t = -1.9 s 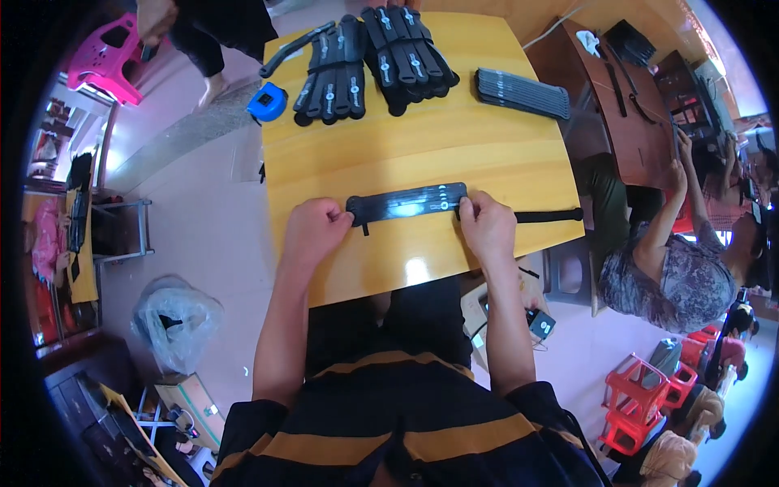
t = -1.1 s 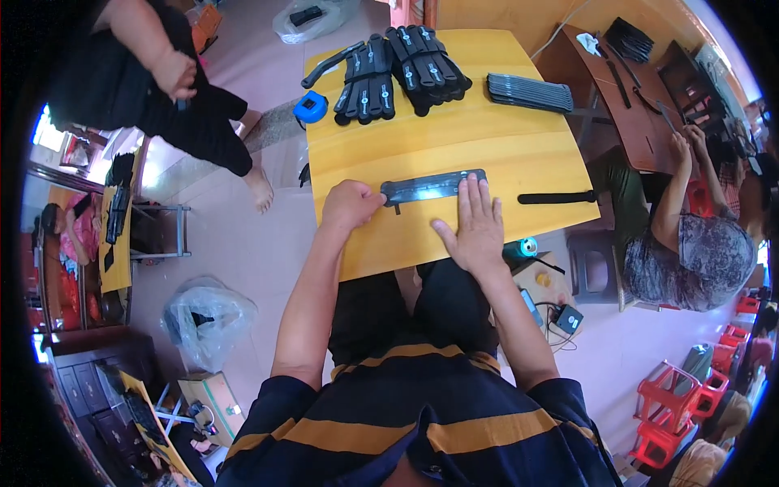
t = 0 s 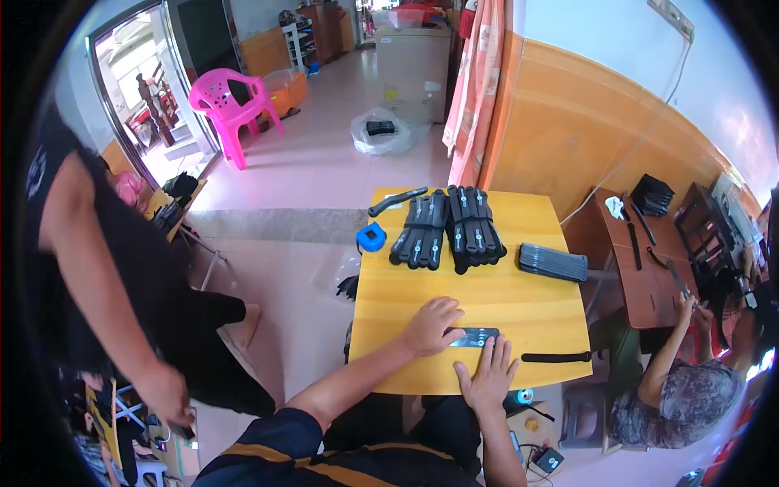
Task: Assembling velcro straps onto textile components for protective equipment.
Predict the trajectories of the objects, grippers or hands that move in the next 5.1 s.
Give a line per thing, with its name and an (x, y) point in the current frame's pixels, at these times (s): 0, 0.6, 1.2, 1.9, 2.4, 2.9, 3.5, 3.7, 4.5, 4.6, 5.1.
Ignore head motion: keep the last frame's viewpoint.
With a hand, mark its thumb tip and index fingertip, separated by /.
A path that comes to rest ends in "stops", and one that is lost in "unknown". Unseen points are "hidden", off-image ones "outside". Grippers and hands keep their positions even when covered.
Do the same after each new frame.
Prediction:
thin stack of black velcro straps with white logo: (556, 357) (556, 357) (531, 379) (449, 404) (462, 410) (540, 369) (533, 363) (534, 363) (522, 358) (507, 363) (453, 451)
left hand: (462, 333)/(461, 314) (408, 305)/(418, 308) (444, 409)/(447, 401) (447, 405)/(441, 401) (429, 386)/(431, 370) (454, 370)/(456, 344) (453, 367)/(456, 336) (450, 369)/(452, 339) (457, 392)/(461, 379) (458, 380)/(461, 365) (446, 424)/(451, 420)
right hand: (457, 365)/(494, 340) (513, 362)/(534, 342) (514, 395)/(520, 376) (453, 416)/(457, 404) (465, 397)/(454, 394) (557, 355)/(547, 348) (549, 349)/(541, 343) (549, 349)/(543, 344) (535, 350)/(522, 345) (512, 355)/(504, 351) (462, 425)/(442, 418)

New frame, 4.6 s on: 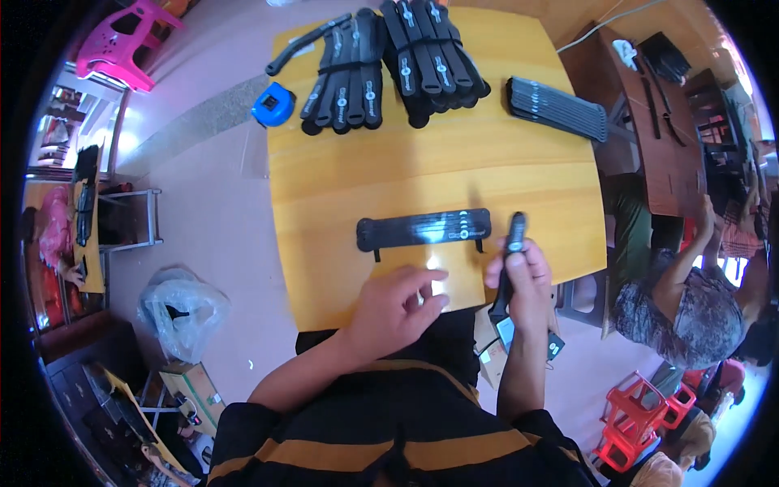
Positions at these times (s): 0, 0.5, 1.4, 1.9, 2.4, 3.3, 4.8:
thin stack of black velcro straps with white logo: (509, 268) (450, 428) (402, 392) (393, 386) (394, 385) (391, 383) hidden
left hand: (442, 302)/(442, 277) (433, 383)/(440, 376) (384, 366)/(384, 362) (379, 369)/(377, 365) (383, 370)/(378, 365) (380, 367)/(378, 363) (375, 375)/(364, 376)
right hand: (515, 253)/(502, 244) (456, 383)/(427, 366) (391, 381)/(390, 368) (386, 375)/(387, 363) (387, 375)/(392, 365) (384, 377)/(388, 367) (374, 379)/(385, 370)

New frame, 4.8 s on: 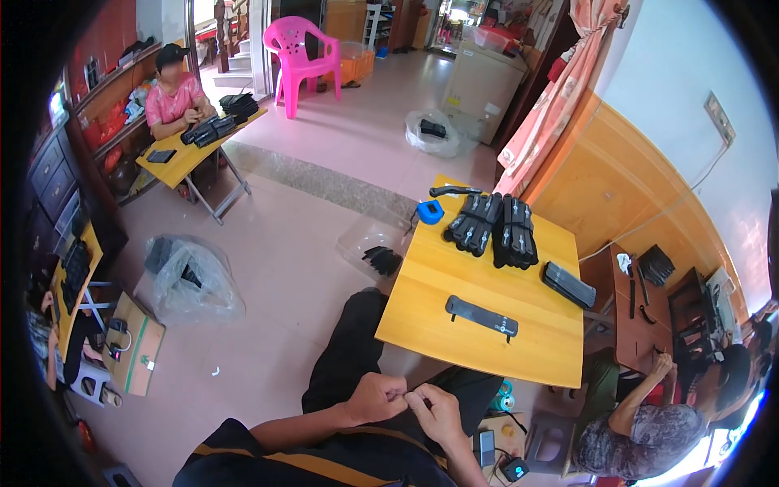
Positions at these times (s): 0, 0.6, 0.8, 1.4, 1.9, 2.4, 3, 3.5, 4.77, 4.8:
thin stack of black velcro straps with white logo: hidden hidden hidden hidden hidden (479, 377) (520, 385) (445, 402) (425, 382) (423, 382)
single black velcro strap: hidden hidden hidden hidden hidden (388, 347) (289, 249) (491, 250) (463, 265) (463, 265)
left hand: (406, 398)/(396, 397) (403, 393)/(396, 394) (403, 391)/(397, 393) (411, 397)/(404, 395) (411, 399)/(399, 397) (340, 331)/(338, 328) (273, 250)/(264, 254) (469, 241)/(460, 240) (401, 252)/(395, 257) (400, 254)/(395, 258)
right hand: (411, 395)/(418, 395) (407, 393)/(415, 395) (410, 388)/(415, 394) (417, 396)/(426, 398) (415, 399)/(423, 401) (526, 388)/(515, 397) (558, 407)/(547, 414) (499, 408)/(486, 417) (477, 392)/(462, 398) (476, 391)/(462, 398)

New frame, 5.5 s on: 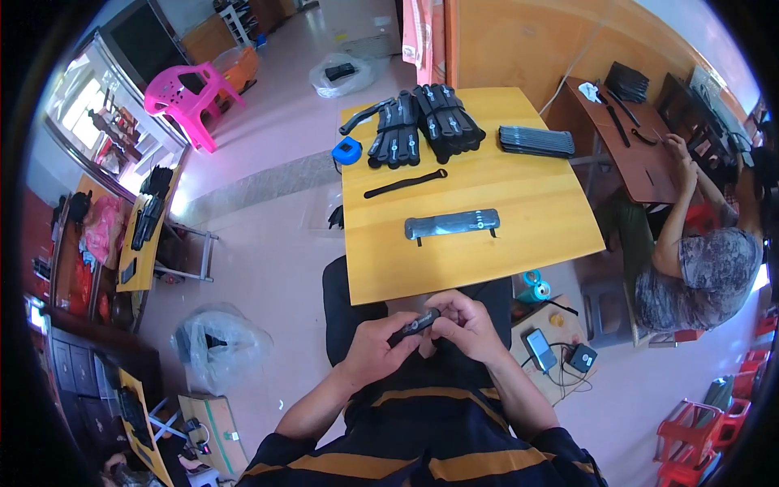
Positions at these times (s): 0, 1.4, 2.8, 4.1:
thin stack of black velcro straps with white logo: (414, 326) (411, 350) (412, 356) hidden
left hand: (419, 339)/(421, 318) (407, 359)/(404, 356) (407, 362)/(403, 360) (393, 343)/(392, 351)
right hand: (435, 318)/(429, 312) (416, 361)/(410, 343) (415, 364)/(412, 352) (396, 343)/(393, 336)

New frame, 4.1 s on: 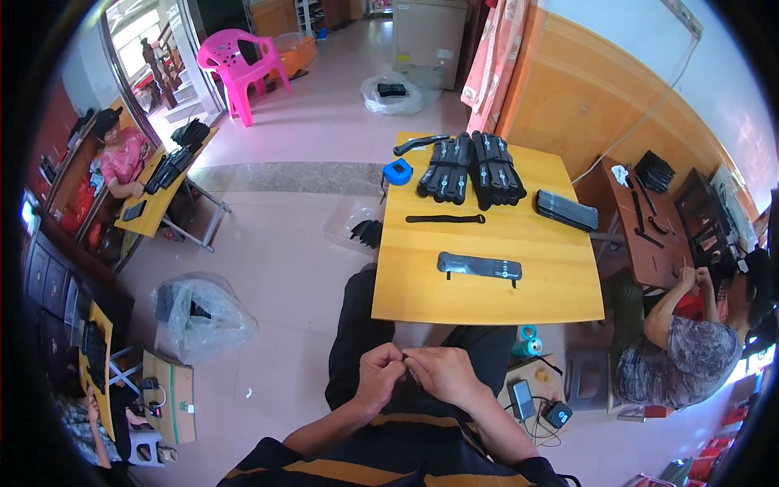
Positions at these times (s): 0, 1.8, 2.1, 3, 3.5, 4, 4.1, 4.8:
right hand: (410, 362)/(408, 355) (413, 351)/(411, 343) (413, 355)/(412, 346) (410, 351)/(412, 345) (414, 350)/(416, 346) (413, 353)/(414, 349) (413, 354)/(413, 349) (419, 346)/(417, 346)

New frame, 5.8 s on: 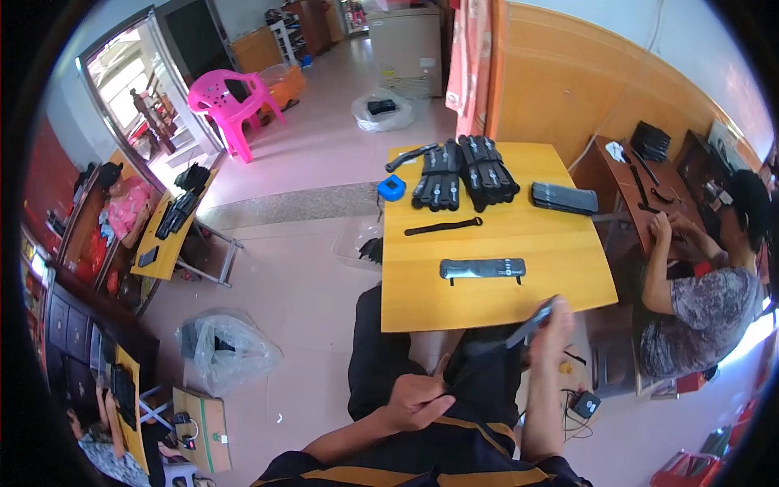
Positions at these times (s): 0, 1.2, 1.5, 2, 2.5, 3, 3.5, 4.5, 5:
thin stack of black velcro straps with white logo: (511, 338) (518, 371) (514, 366) (468, 346) (454, 354) (449, 351) (445, 357) stops
single black velcro strap: (481, 429) (470, 240) (457, 240) stops
left hand: (450, 395)/(426, 402) (430, 237)/(426, 252) (416, 246)/(408, 259) (446, 310)/(442, 302) (458, 347)/(466, 349) (443, 348)/(441, 349) (437, 355)/(436, 358) stops
right hand: (560, 300)/(549, 305) (562, 336)/(549, 345) (556, 331)/(544, 340) (499, 316)/(487, 324) (465, 340)/(460, 322) (451, 355)/(450, 339) (449, 362)/(449, 349) (444, 364)/(445, 352) (442, 364)/(441, 353)

